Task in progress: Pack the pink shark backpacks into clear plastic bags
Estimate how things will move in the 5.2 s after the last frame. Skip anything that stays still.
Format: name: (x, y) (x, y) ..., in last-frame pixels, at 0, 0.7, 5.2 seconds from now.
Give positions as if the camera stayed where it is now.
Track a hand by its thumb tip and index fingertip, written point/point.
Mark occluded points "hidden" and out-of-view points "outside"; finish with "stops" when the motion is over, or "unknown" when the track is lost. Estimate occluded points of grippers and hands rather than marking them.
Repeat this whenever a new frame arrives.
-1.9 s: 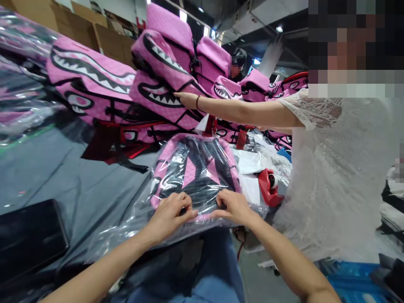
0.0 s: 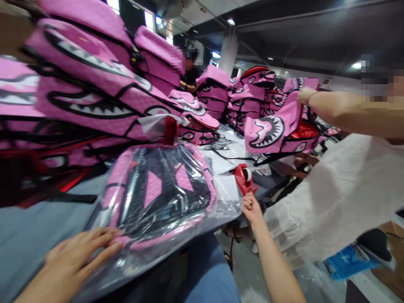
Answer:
pink shark backpack: (101, 67) (101, 67) (161, 217)

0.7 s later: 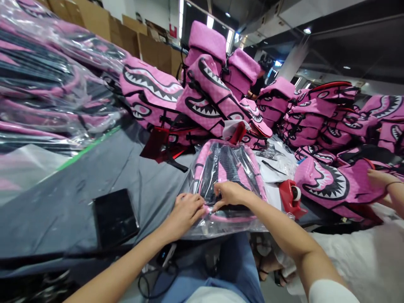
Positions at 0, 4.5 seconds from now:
pink shark backpack: (218, 91) (222, 204)
left hand: (206, 208)/(207, 210) (195, 206)/(186, 196)
right hand: (216, 209)/(219, 198) (258, 197)/(259, 202)

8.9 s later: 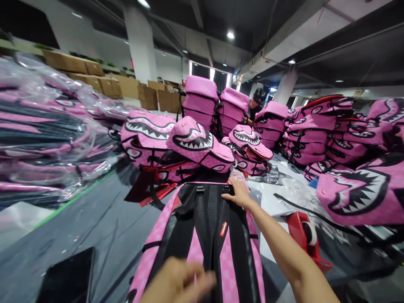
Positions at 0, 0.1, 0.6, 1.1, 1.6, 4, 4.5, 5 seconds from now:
pink shark backpack: (202, 244) (204, 240) (202, 244) (204, 243) (195, 271) hidden (192, 239) (199, 235)
left hand: (199, 258)/(198, 259) (194, 200)/(188, 194) (199, 189)/(200, 184) (204, 189)/(198, 185) (197, 218)/(196, 206) unknown
right hand: (222, 196)/(226, 180) (223, 197)/(224, 184) (224, 204)/(224, 193) (227, 204)/(225, 194) (227, 216)/(223, 208) unknown

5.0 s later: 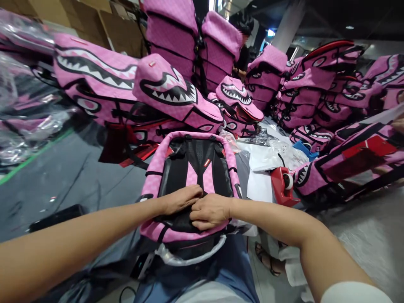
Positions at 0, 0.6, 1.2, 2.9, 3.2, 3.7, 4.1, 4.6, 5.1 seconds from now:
pink shark backpack: (191, 189) (191, 196) (194, 199) (198, 207) stops
clear plastic bag: hidden hidden hidden (247, 135) (225, 155) (224, 169) (229, 168) (228, 193) (228, 207)
left hand: (201, 200)/(201, 203) (199, 204)/(201, 195) (200, 235)/(204, 203) (204, 193)/(209, 175) (207, 192)/(209, 175) (213, 186)/(206, 197) (207, 174)/(210, 163) (200, 183)/(210, 177) (188, 179)/(196, 174)
right hand: (191, 231)/(197, 226) (199, 209)/(203, 209) (203, 169)/(203, 161) (249, 137)/(250, 138) (226, 161)/(223, 166) (232, 171)/(229, 177) (215, 176)/(220, 171) (240, 199)/(242, 202) (270, 211)/(268, 219)

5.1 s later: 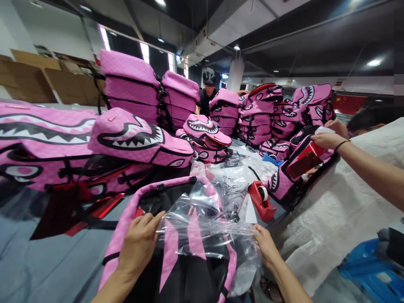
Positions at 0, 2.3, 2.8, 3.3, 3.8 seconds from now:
pink shark backpack: (174, 248) hidden hidden (170, 218) (170, 218)
clear plastic bag: (207, 236) hidden hidden (162, 245) (162, 247)
red hang tag: hidden hidden hidden (212, 282) (221, 290)

